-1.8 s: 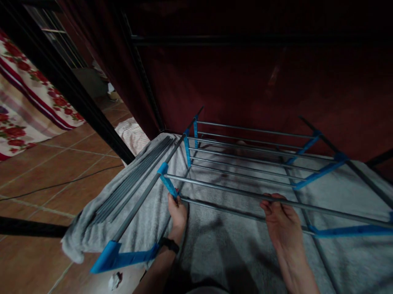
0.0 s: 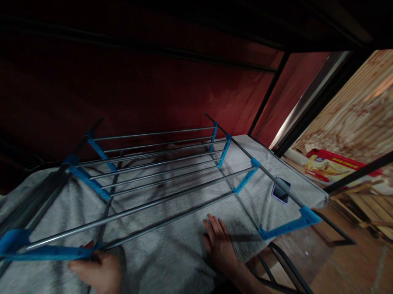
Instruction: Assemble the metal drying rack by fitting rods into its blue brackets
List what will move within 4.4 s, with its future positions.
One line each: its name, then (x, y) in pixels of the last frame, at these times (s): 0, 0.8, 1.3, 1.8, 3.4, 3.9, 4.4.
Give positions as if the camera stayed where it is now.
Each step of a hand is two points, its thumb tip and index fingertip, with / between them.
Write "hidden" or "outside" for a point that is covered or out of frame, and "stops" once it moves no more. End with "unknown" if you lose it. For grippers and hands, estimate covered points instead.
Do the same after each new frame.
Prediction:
metal drying rack with blue brackets: (172, 180) (174, 180) (169, 179) (169, 176) (175, 177) (172, 175) (162, 182)
left hand: (105, 248)/(87, 246) (104, 252)/(88, 246) (99, 252)/(92, 247) (98, 250)/(90, 247) (103, 246)/(101, 245) (103, 245)/(97, 241) (42, 240)/(46, 227)
right hand: (208, 237)/(204, 223) (233, 201)/(236, 191) (236, 193)/(237, 193) unknown

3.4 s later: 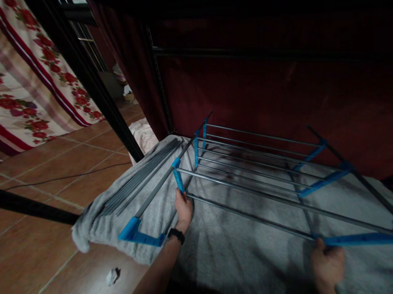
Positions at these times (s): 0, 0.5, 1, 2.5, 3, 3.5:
left hand: (185, 194)/(185, 193) (186, 194)/(184, 189) (178, 172)/(178, 166) unknown

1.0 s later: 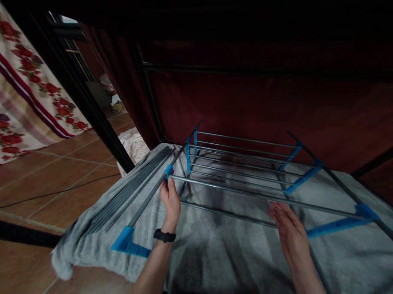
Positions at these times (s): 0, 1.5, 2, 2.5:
right hand: (278, 209)/(276, 203) (281, 195)/(274, 195) (250, 227)/(245, 227) (238, 258)/(238, 239)

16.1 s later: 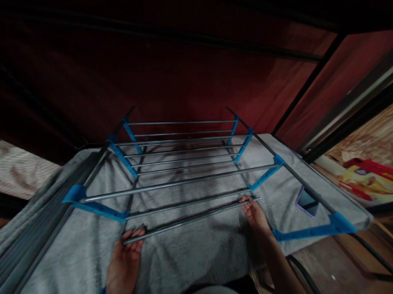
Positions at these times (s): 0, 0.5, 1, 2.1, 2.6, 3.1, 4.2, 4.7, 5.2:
gray metal rod: (200, 216) (201, 216) (200, 216) (195, 216) (194, 217) (193, 217) (198, 208) stops
right hand: (249, 199)/(248, 199) (250, 198)/(248, 198) (254, 198)/(260, 194) (251, 201)/(258, 199) (250, 204)/(252, 202) (246, 200)/(247, 200) (246, 186)/(250, 192) stops

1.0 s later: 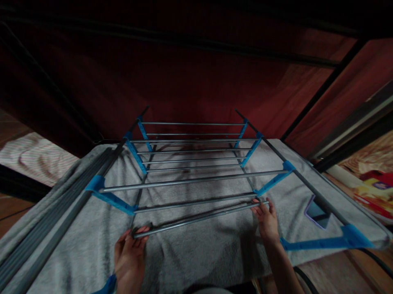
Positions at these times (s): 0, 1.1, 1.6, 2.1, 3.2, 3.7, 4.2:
gray metal rod: (204, 216) (200, 216) (199, 216) (197, 216) (203, 208) stops
left hand: (133, 232)/(129, 233) (137, 230)/(127, 231) (134, 229)/(132, 232) (136, 230)/(136, 228) (140, 226)/(139, 226) (142, 227)/(140, 223) (129, 224)/(140, 222)
right hand: (261, 203)/(266, 200) (256, 206)/(264, 205) (255, 208)/(258, 207) (252, 204)/(253, 205) (253, 190)/(256, 197) stops

